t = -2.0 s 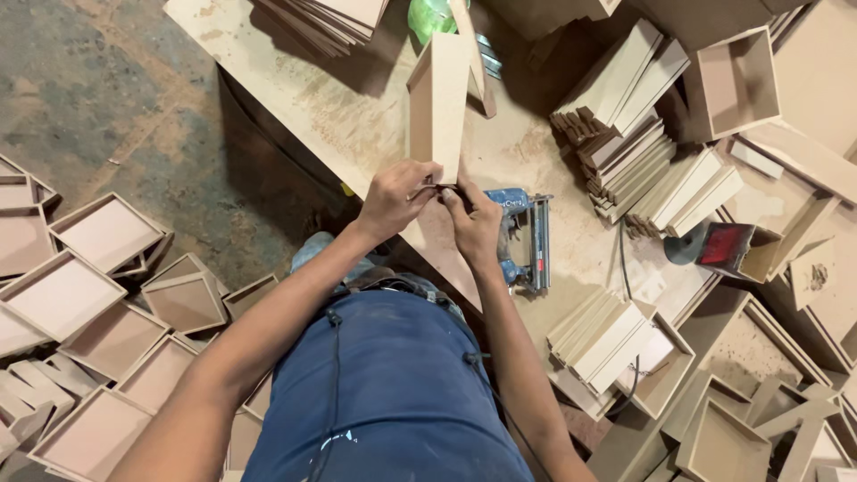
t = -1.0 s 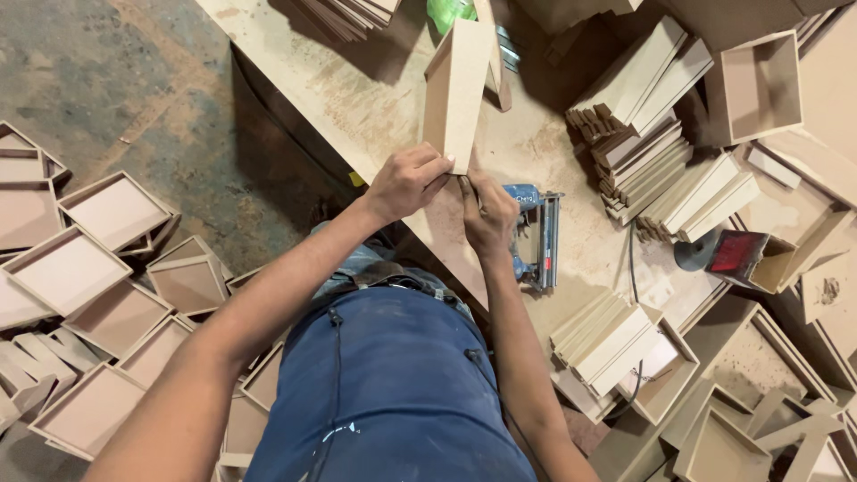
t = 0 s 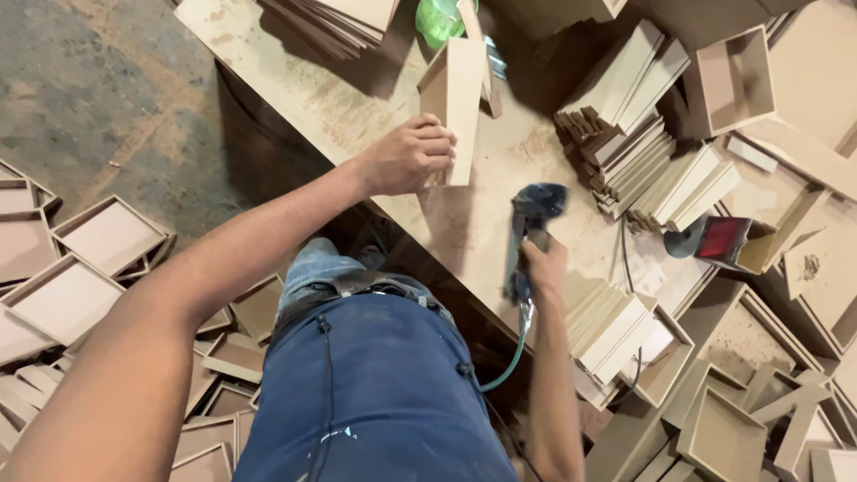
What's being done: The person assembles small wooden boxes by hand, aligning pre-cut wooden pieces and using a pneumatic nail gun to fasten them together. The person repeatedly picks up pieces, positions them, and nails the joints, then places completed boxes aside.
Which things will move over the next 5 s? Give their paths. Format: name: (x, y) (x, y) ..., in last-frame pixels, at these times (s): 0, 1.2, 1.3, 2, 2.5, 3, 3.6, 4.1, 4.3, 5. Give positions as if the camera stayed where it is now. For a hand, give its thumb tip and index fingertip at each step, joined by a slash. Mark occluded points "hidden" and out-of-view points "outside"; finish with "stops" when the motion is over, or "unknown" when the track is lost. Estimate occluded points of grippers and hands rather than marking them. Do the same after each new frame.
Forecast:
square wooden box: (453, 112) (452, 109) (451, 109) (454, 109) (449, 113) (467, 138) stops
blue pneumatic nail gun: (533, 238) (512, 224) (512, 225) (515, 227) (589, 244) (687, 292) (618, 247) (574, 263) (580, 280) (579, 291)
left hand: (439, 164)/(448, 165) (441, 159)/(446, 164) (438, 160)/(447, 165) (440, 155)/(446, 165) (438, 171)/(437, 171) (558, 247)/(565, 206) (427, 272)/(405, 245) (551, 98)/(544, 91) (542, 62)/(543, 65) (515, 64)/(516, 58)
right hand: (521, 242)/(523, 242) (500, 251)/(505, 248) (501, 251)/(506, 246) (500, 254)/(506, 254) (562, 269)/(570, 235) (627, 311)/(625, 298) (614, 266)/(604, 269) (572, 288)/(560, 293) (574, 302)/(562, 304) (580, 313)/(570, 277)

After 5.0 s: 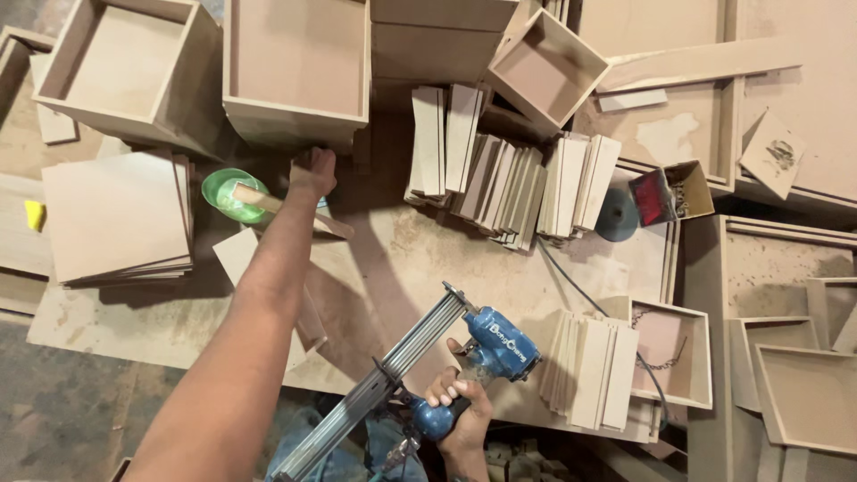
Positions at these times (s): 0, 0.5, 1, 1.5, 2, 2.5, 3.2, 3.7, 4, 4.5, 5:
square wooden box: (284, 297) (284, 297) (284, 297) (284, 297) (284, 297) (284, 297) (284, 297) (284, 297) (284, 297) (257, 276) (259, 270)
blue pneumatic nail gun: (453, 359) (460, 358) (457, 373) (464, 387) (421, 433) outside outside (421, 426) (369, 403) (303, 387) (291, 390)
strip of nails: hidden (384, 229) (436, 311) hidden hidden hidden hidden hidden hidden hidden hidden
left hand: (327, 172)/(327, 166) (398, 216)/(397, 216) (435, 312)/(427, 310) (358, 361)/(359, 354) outside/(243, 472) outside/(252, 461) outside outside outside (259, 341)/(271, 332) (260, 331)/(272, 327)
right hand: (461, 382)/(450, 341) (468, 377)/(460, 375) (465, 384)/(472, 393) (475, 404)/(463, 347) (447, 431)/(423, 363) outside/(389, 481) outside/(435, 392) (427, 424)/(425, 361) (396, 412)/(382, 367) (354, 395)/(357, 373) (343, 399)/(340, 374)

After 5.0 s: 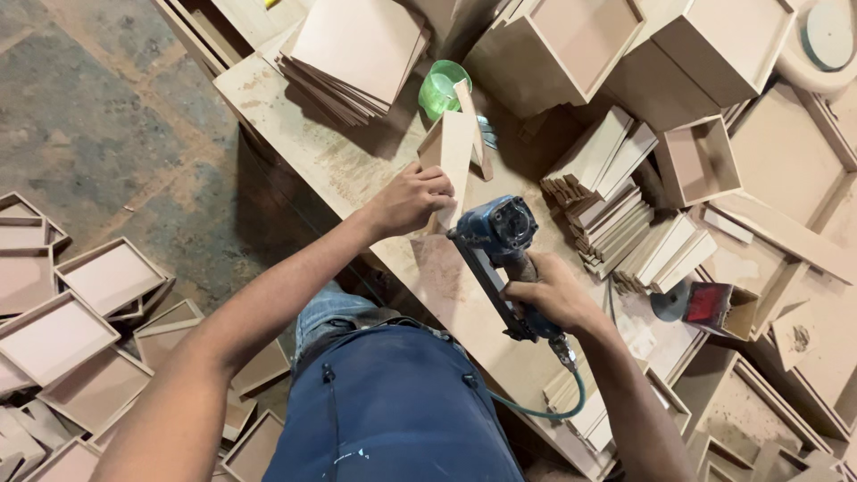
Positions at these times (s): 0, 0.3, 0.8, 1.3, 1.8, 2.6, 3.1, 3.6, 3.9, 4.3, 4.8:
square wooden box: (449, 163) (452, 162) (452, 160) (453, 158) (454, 158) (452, 155) (466, 166) (440, 179) (448, 163) stops
blue pneumatic nail gun: (502, 257) (504, 251) (503, 251) (503, 251) (504, 252) (542, 256) (516, 266) (524, 273) stops
left hand: (434, 207)/(449, 210) (434, 205)/(448, 210) (437, 202)/(448, 207) (437, 202)/(448, 207) (439, 199)/(449, 205) (466, 202)/(447, 180) (454, 186)/(458, 143) (436, 173)/(454, 171) (446, 165)/(454, 158) (441, 224)/(441, 214) (444, 222)/(444, 214)
right hand: (509, 293)/(501, 276) (509, 288)/(508, 276) (511, 289)/(517, 285) (511, 288)/(514, 277) (512, 287)/(518, 277) (530, 280)/(543, 259) (488, 276)/(516, 253) (470, 225)/(477, 200) (467, 222)/(475, 205) (467, 224)/(467, 206) (478, 228)/(472, 210)

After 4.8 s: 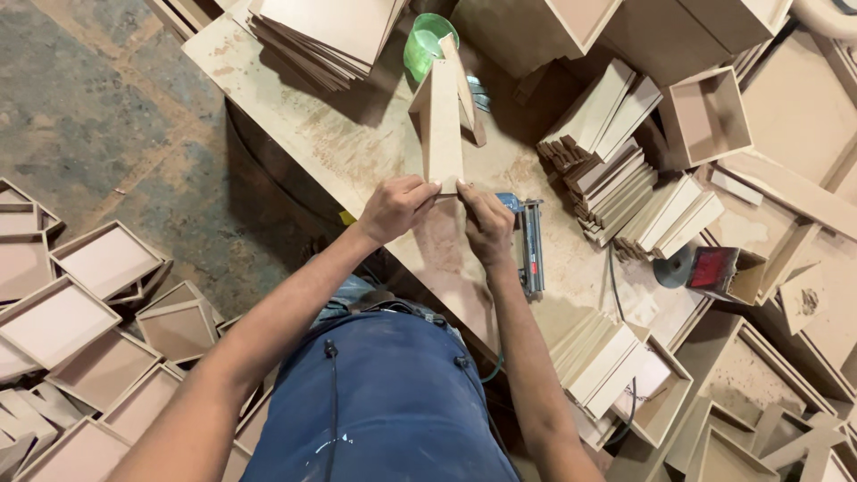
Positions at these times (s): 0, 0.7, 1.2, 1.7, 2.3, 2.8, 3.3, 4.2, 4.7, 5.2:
square wooden box: (439, 127) (437, 124) (436, 126) (439, 124) (437, 122) (438, 123) (438, 123) (433, 202) (437, 206) (452, 217)
blue pneumatic nail gun: (520, 244) (518, 235) (499, 220) (496, 216) (502, 218) (514, 219) (506, 247) (512, 251) stops
left hand: (435, 197)/(436, 189) (435, 196)/(433, 187) (424, 184)/(439, 179) (435, 184)/(441, 175) (436, 180)/(439, 175) (417, 176)/(435, 173) (459, 170)/(412, 109) (357, 199)/(358, 201) (370, 162)/(365, 107) (371, 250)/(370, 170)
right hand: (472, 203)/(464, 184) (506, 239)/(508, 243) (497, 251)/(494, 236) (495, 246)/(492, 237) (497, 246)/(499, 240) (509, 246)/(513, 242) (483, 250)/(515, 231) (482, 219)/(488, 193) (493, 253)/(530, 189) (531, 195)/(532, 164)

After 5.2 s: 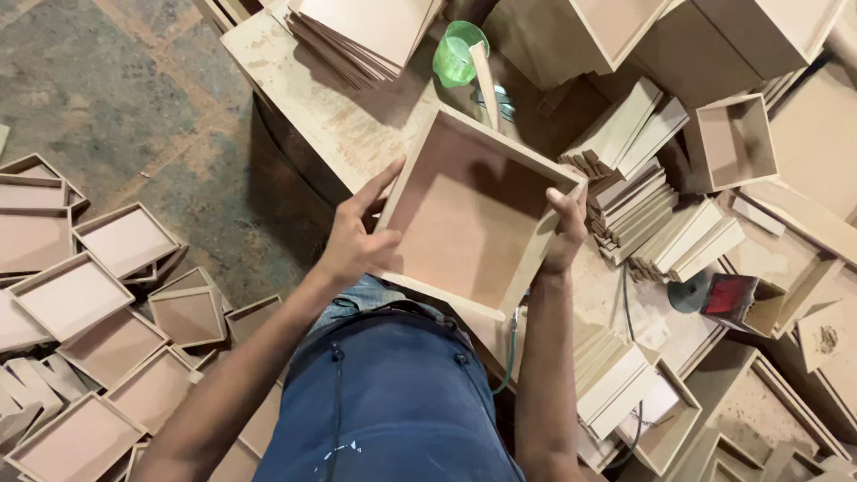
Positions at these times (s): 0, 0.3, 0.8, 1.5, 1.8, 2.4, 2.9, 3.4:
square wooden box: (475, 212) (478, 213) (475, 208) (430, 168) (415, 167) (404, 170) (408, 172) (352, 219)
left hand: (393, 237)/(399, 158) (398, 237)/(398, 160) (399, 231)/(395, 156) (365, 172)/(354, 115) (350, 173)/(339, 119) (337, 118)/(343, 101) (343, 122)/(350, 103) (300, 216)/(289, 197)
right hand: (555, 195)/(558, 166) (558, 196)/(557, 166) (553, 192)/(556, 163) (523, 194)/(493, 174) (501, 186)/(473, 165) (481, 182)/(462, 163) (485, 183)/(467, 159) (416, 212)/(407, 201)

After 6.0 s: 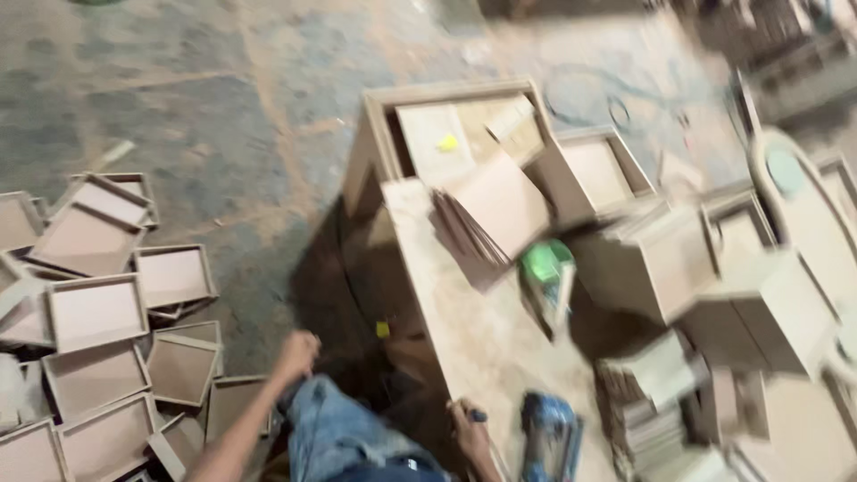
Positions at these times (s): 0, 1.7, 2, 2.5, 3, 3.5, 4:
wooden side slat: hidden hidden hidden outside (550, 303) (519, 283) (500, 277)
right hand: (450, 399)/(447, 412) (517, 336)/(521, 338) outside outside (579, 347)/(593, 345) (613, 339)/(633, 354) (617, 330)/(627, 344)

